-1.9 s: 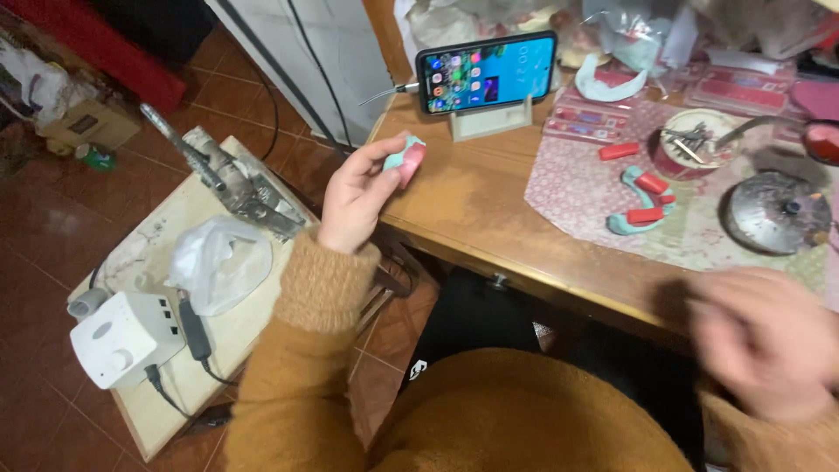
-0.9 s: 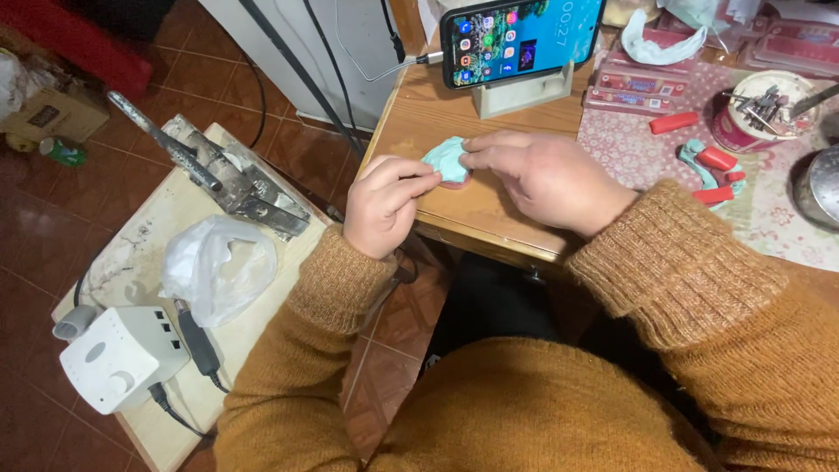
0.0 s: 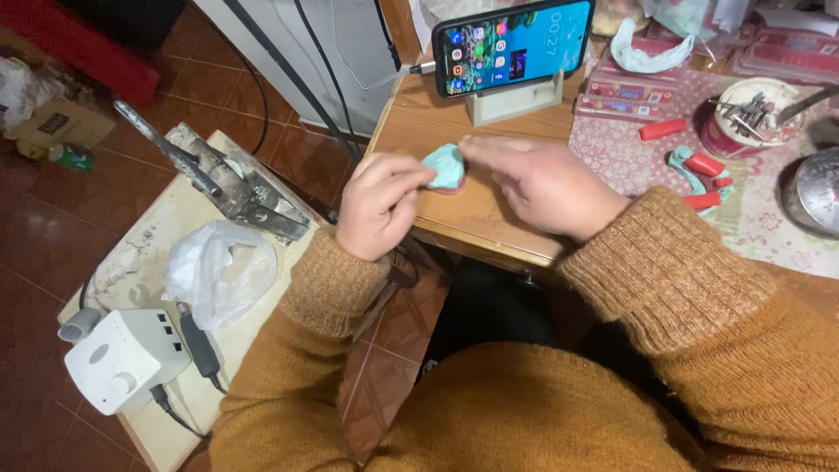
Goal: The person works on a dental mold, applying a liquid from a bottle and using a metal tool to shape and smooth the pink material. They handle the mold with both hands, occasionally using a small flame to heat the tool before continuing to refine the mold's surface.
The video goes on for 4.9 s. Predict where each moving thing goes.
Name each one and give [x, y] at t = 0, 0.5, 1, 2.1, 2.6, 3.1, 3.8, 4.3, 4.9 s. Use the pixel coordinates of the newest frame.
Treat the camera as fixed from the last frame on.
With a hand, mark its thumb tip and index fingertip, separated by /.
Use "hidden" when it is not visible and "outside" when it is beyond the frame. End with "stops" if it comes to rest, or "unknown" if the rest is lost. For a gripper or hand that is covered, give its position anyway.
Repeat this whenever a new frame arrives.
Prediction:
teal dental cast with full pink wax arch: [444, 168] [426, 158] [355, 294] [276, 298] [271, 312] [231, 269] [234, 285] [214, 291] [214, 291]
translucent white plastic bag: [220, 273] [220, 273] [220, 273] [220, 273] [188, 299] [217, 291] [241, 263] [224, 282] [224, 282]
left hand: [417, 197]/[429, 168] [444, 171]/[424, 129] [314, 280]/[364, 269] [217, 311]/[194, 301] [209, 339]/[177, 301] [220, 342]/[198, 311] [253, 321]/[235, 291] [229, 337]/[174, 310] [513, 224]/[505, 203]
right hand: [495, 177]/[462, 149] [488, 152]/[473, 125] [361, 298]/[336, 259] [283, 322]/[261, 274] [287, 312]/[263, 301] [255, 296]/[243, 291] [230, 285]/[217, 278] [277, 301]/[240, 292] outside

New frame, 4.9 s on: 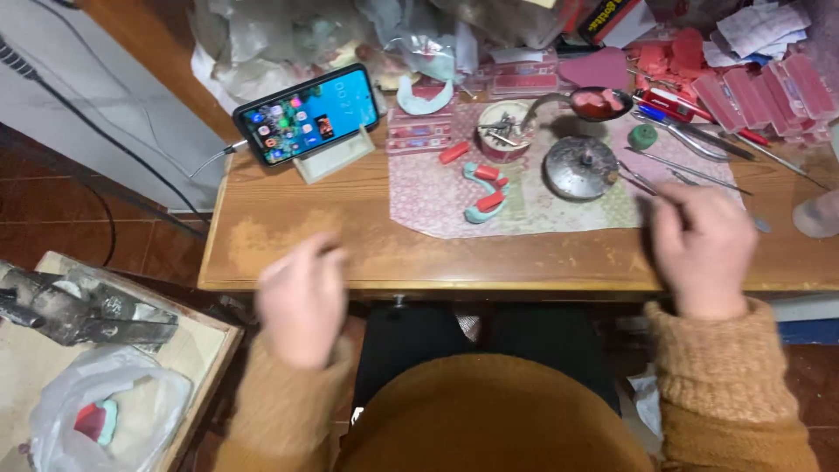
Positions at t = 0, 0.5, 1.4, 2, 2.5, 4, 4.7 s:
teal dental cast with two red wax blocks: [486, 191] [456, 192] [403, 180] [439, 200] [438, 175] [471, 148] [470, 152]
metal wax spatula: [638, 181] [625, 199] [610, 216] [504, 186] [569, 196] [615, 182] [613, 181]
left hand: [336, 255]/[327, 238] [465, 217]/[439, 166] [400, 209]/[395, 186] [408, 236]/[420, 154] [448, 202]/[432, 99] [472, 170]/[475, 87] [470, 174]/[476, 97]
right hand: [659, 205]/[657, 199] [638, 209]/[645, 208] [606, 226]/[599, 194] [470, 209]/[490, 180] [545, 183]/[539, 152] [616, 169]/[599, 162] [615, 170]/[596, 163]

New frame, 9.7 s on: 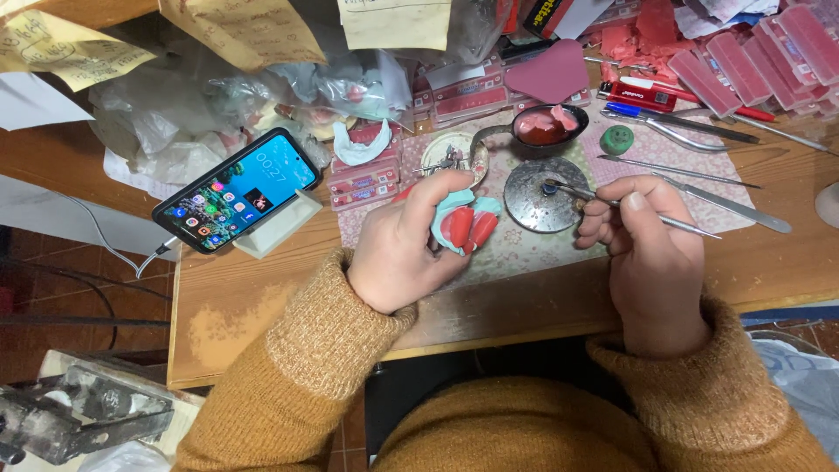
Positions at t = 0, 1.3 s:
metal wax spatula: [634, 210] [577, 251]
right hand: [633, 196]/[608, 192] [571, 251]/[545, 240]

